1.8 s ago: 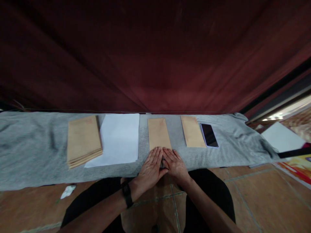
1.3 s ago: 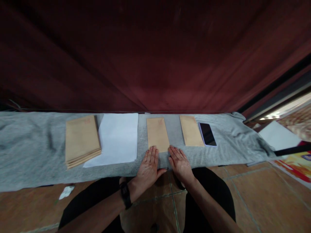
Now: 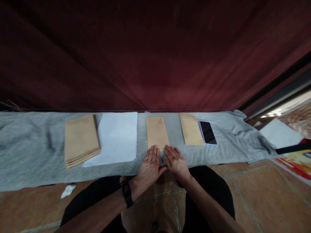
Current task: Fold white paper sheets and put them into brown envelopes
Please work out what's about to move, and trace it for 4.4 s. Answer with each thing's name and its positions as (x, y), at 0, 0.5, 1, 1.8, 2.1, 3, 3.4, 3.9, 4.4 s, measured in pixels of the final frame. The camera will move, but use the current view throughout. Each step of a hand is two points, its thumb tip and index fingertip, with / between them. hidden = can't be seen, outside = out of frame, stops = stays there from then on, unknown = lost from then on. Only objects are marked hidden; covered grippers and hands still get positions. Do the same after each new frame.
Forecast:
left hand: (165, 166)/(160, 150) (162, 164)/(154, 150) (159, 161)/(162, 149) (163, 142)/(167, 135) (165, 132)/(166, 125) (164, 132)/(166, 126) (164, 145)/(168, 137) (164, 161)/(165, 147) (161, 167)/(158, 148)

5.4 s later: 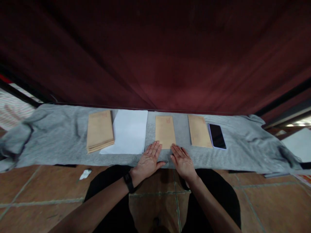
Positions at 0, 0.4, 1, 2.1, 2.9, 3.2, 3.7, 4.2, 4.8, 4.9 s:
brown envelope: (165, 131) (165, 131) (164, 132) (165, 132) (166, 129) (166, 129) (176, 121) (169, 131) (165, 132) (165, 132)
left hand: (165, 164)/(162, 146) (168, 164)/(168, 148) (169, 166)/(166, 148) (159, 152)/(158, 145) (160, 144)/(156, 145) (163, 143)/(159, 146) (167, 141)/(169, 143) (168, 146)/(167, 146) (160, 147)/(158, 145) (159, 147)/(158, 145)
right hand: (172, 157)/(170, 147) (171, 156)/(170, 147) (169, 158)/(167, 148) (174, 155)/(174, 146) (174, 153)/(173, 146) (173, 150)/(172, 142) (180, 139)/(179, 144) (172, 146)/(171, 148) (174, 152)/(169, 149) (174, 153)/(169, 150)

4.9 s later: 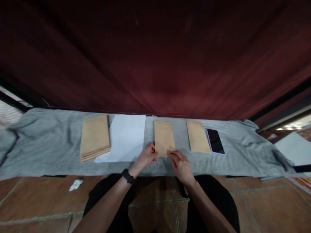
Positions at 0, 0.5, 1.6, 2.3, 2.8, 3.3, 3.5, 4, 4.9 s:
left hand: (158, 154)/(157, 151) (168, 155)/(170, 150) (174, 142)/(174, 133) (173, 132)/(172, 124) (173, 146)/(175, 137) (172, 166)/(173, 153) (171, 174)/(170, 156) (168, 163)/(168, 154) (165, 146)/(163, 143)
right hand: (173, 159)/(168, 156) (174, 159)/(169, 157) (175, 159)/(169, 156) (174, 158)/(169, 157) (174, 158)/(169, 157) (175, 159)/(170, 158) (176, 158)/(170, 157) (178, 152)/(175, 152) (170, 148)/(169, 150)

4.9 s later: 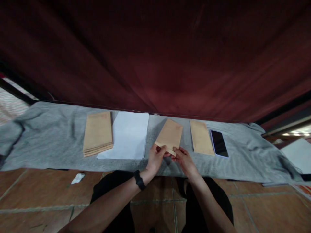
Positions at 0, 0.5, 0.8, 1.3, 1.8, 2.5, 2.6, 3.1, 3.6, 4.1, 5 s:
left hand: (168, 146)/(166, 143) (161, 147)/(156, 144) (158, 151)/(159, 148) (158, 150)/(160, 150) (169, 161)/(171, 155) (173, 175)/(167, 155) (172, 175)/(166, 155) (167, 175)/(165, 155) (157, 171)/(165, 155) (157, 167)/(166, 155) (159, 170)/(165, 155)
right hand: (173, 148)/(172, 149) (175, 148)/(174, 148) (174, 150)/(177, 142) (167, 162)/(164, 154) (171, 163)/(166, 153) (174, 162)/(171, 153) (175, 162)/(172, 153) (176, 162)/(175, 153) stops

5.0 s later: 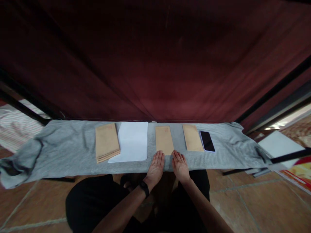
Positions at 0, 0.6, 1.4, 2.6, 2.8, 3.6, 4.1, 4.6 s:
right hand: (174, 160)/(172, 153) (168, 164)/(167, 155) (173, 163)/(172, 155) (172, 161)/(171, 153) (172, 161)/(172, 153) (164, 162)/(163, 154) (171, 162)/(171, 153) (168, 163)/(166, 155)

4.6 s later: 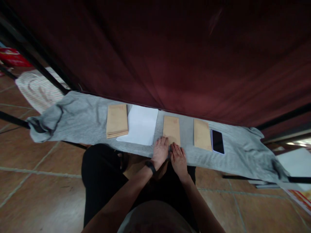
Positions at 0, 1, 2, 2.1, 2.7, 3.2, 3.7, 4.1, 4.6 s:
brown envelope: (172, 131) (171, 130) (172, 129) (172, 129) (172, 130) (172, 130) (172, 129) (189, 125) (205, 133)
left hand: (168, 146)/(169, 140) (174, 160)/(172, 146) (169, 158)/(168, 145) (169, 157)/(167, 145) (170, 159)/(169, 146) (167, 152)/(168, 143) (170, 141)/(169, 139) (176, 139)/(176, 138) (168, 146)/(170, 144)
right hand: (172, 154)/(171, 146) (179, 153)/(179, 146) (172, 153)/(171, 145) (171, 153)/(170, 145) (174, 152)/(174, 145) (174, 152)/(173, 144) (174, 149)/(173, 142) (189, 140)/(187, 143) (204, 144)/(205, 150)

